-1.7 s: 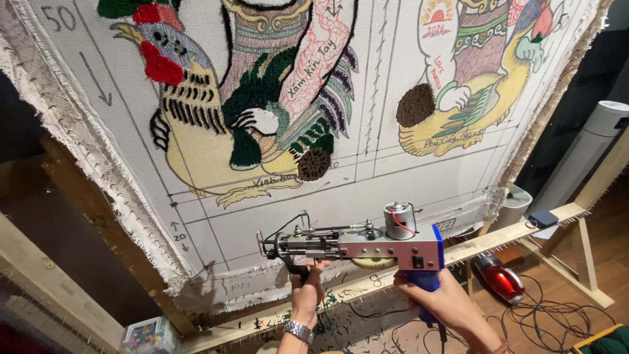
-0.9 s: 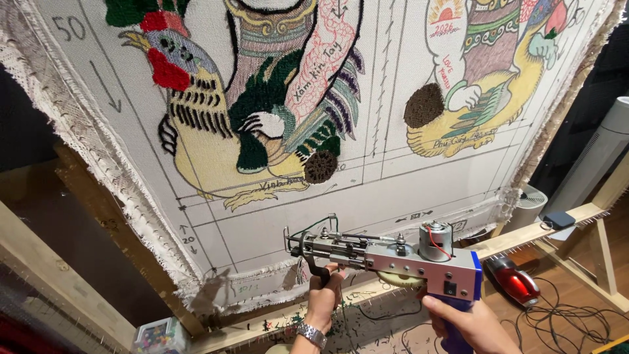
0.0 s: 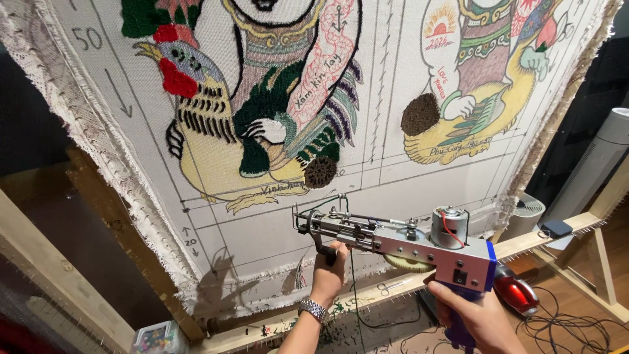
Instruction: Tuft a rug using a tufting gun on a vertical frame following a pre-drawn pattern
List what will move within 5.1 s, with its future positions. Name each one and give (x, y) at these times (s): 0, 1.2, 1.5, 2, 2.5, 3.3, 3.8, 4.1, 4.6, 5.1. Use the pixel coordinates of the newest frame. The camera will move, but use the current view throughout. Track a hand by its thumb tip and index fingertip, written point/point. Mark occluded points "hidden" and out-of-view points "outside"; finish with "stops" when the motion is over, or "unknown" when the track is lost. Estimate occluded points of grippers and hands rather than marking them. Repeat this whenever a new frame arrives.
silver and blue tufting gun: (418, 252) (434, 243) (449, 238) (471, 221) (477, 188) (476, 115) (462, 106) (458, 105) (465, 107) (459, 108)
left hand: (344, 246)/(350, 251) (374, 243)/(371, 242) (387, 243)/(383, 244) (409, 240)/(409, 241) (412, 199)/(409, 196) (399, 130)/(401, 127) (392, 123)/(392, 123) (389, 120)/(390, 121) (394, 122)/(394, 123) (389, 125)/(392, 123)
right hand: (431, 285)/(440, 287) (448, 281)/(460, 290) (464, 272)/(472, 275) (490, 253)/(497, 259) (524, 237)/(507, 222) (479, 171)/(475, 167) (463, 162)/(461, 157) (458, 159)/(456, 154) (464, 165)/(461, 161) (467, 161)/(458, 157)

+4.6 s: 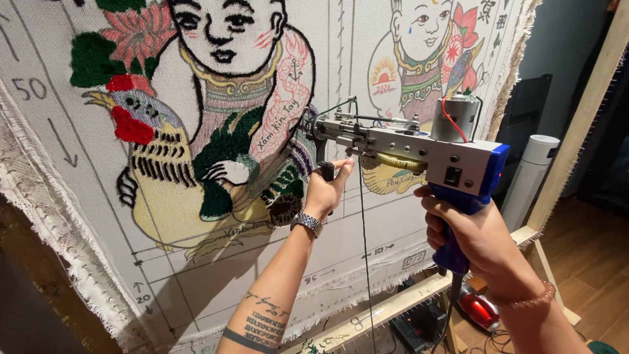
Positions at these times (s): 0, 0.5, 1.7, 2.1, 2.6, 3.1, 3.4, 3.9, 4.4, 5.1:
silver and blue tufting gun: (415, 148) (410, 150) (410, 150) (410, 150) (430, 158) (418, 153) (417, 150) (413, 149) (392, 144) (373, 147)
left hand: (354, 162)/(354, 163) (349, 165)/(352, 162) (348, 164)/(351, 164) (348, 164)/(349, 164) (357, 169)/(362, 169) (349, 164)/(355, 166) (348, 163)/(354, 163) (347, 162)/(352, 163) (337, 157)/(343, 157) (332, 154)/(338, 153)
right hand: (420, 202)/(418, 198) (422, 199)/(414, 195) (423, 201)/(415, 196) (423, 203)/(412, 195) (444, 211)/(432, 204) (429, 201)/(419, 199) (428, 200)/(418, 195) (425, 199)/(414, 194) (401, 193)/(396, 191) (370, 191)/(369, 188)

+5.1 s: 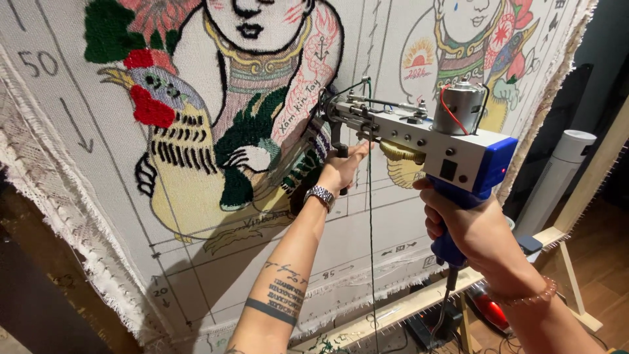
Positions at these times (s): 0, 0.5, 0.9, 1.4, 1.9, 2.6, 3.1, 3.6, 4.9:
silver and blue tufting gun: (418, 140) (408, 124) (419, 128) (484, 140) (475, 145) (455, 137) (457, 143) (475, 147) (411, 132)
left hand: (366, 145)/(371, 144) (365, 136)/(363, 140) (366, 146)/(370, 141) (404, 170)/(404, 168) (403, 175)/(400, 175) (391, 173)/(388, 174) (392, 178)/(387, 178) (401, 180)/(397, 179) (374, 149)/(371, 150)
right hand: (421, 191)/(418, 187) (406, 176)/(409, 178) (420, 182)/(411, 172) (500, 201)/(481, 190) (490, 205)/(473, 191) (471, 195)/(456, 186) (473, 198)/(454, 188) (491, 206)/(471, 195) (415, 182)/(412, 178)

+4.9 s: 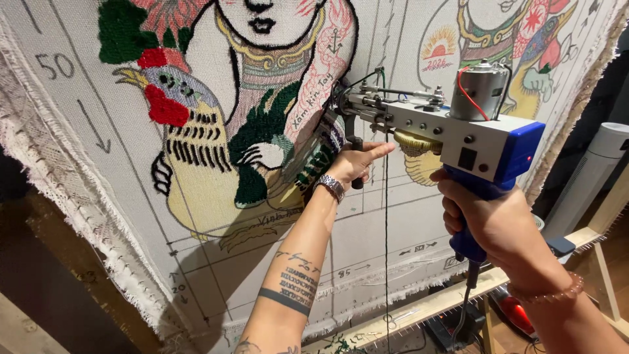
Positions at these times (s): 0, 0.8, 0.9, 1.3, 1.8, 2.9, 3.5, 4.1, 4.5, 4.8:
silver and blue tufting gun: (435, 129) (447, 122) (458, 123) (515, 147) (522, 147) (396, 267) (325, 323) (349, 305) (346, 262) (353, 223)
thin wooden pick tool: hidden hidden hidden hidden hidden hidden hidden hidden (410, 216) (422, 128)
left hand: (393, 147)/(390, 148) (393, 142)/(392, 142) (399, 147)/(403, 141) (429, 170)/(432, 170) (434, 173)/(434, 174) (326, 273)/(336, 280) (281, 334)/(291, 348) (304, 330)/(308, 345) (304, 288)/(307, 315) (303, 255)/(310, 252)
right hand: (441, 184)/(437, 180) (449, 176)/(439, 176) (464, 180)/(448, 171) (530, 216)/(507, 197) (541, 215)/(516, 199) (443, 293)/(419, 274) (379, 315)/(384, 315) (383, 297)/(382, 296) (402, 227)/(401, 230) (405, 139)/(399, 133)

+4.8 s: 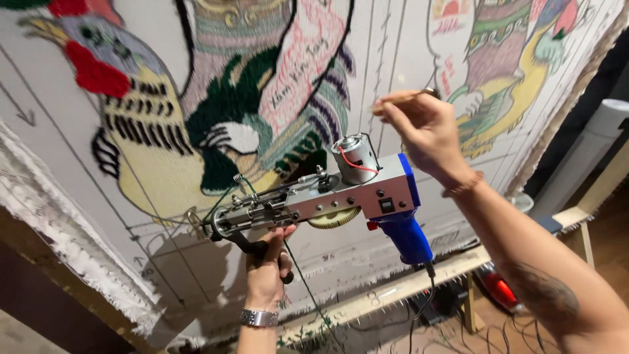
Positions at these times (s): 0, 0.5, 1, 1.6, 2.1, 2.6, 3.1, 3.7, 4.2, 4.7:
silver and blue tufting gun: (332, 202) (332, 204) (327, 208) (333, 212) (338, 219) (341, 222) (342, 224) (341, 228) (339, 230) (340, 234)
thin wooden pick tool: (405, 95) (369, 63) (357, 59) (389, 63) (366, 62) (359, 62) (382, 63) (372, 61) (381, 66) (362, 65)
left hand: (276, 234)/(286, 230) (270, 227)/(273, 243) (263, 231)/(280, 227) (268, 237)/(283, 234) (269, 239)/(276, 238) (268, 247)/(272, 239) (268, 245)/(275, 242) (266, 252)/(271, 247) (265, 249)/(272, 252) (268, 253)/(278, 251)
right hand: (385, 109)/(379, 102) (352, 74)/(351, 61) (345, 69)/(345, 58) (370, 69)/(374, 60) (353, 71)/(354, 58) (347, 66)/(344, 60) (362, 65)/(368, 57) (360, 79)/(359, 56) (363, 69)/(362, 67) (339, 68)/(341, 78)

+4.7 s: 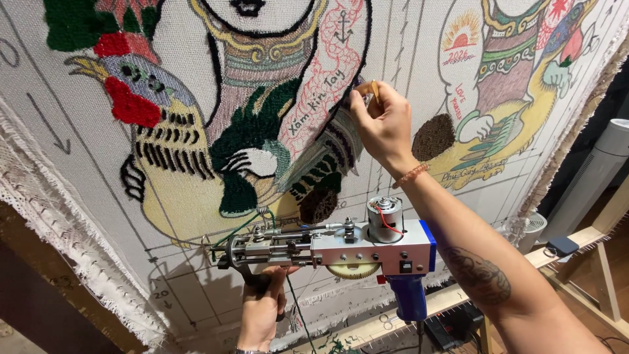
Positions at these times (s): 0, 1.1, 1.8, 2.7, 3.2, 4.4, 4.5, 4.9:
silver and blue tufting gun: (352, 252) (349, 255) (346, 257) (346, 259) (349, 260) (350, 263) (349, 267) (357, 274)
thin wooden pick tool: (374, 90) (379, 92) (382, 104) (387, 104) (375, 97) (390, 181) (390, 212) hidden
left hand: (280, 271)/(290, 269) (278, 273)/(281, 276) (276, 275)/(279, 281) (277, 277)/(279, 282) (277, 278)/(285, 281) (282, 285)/(289, 284) (283, 289)/(286, 293) (296, 294)/(302, 305)
right hand: (353, 93)/(354, 102) (352, 94)/(353, 95) (363, 99)/(363, 110) (369, 101)/(369, 107) (350, 92)/(352, 99) (397, 191)/(395, 189) (393, 221)/(392, 225) (402, 270)/(394, 260)

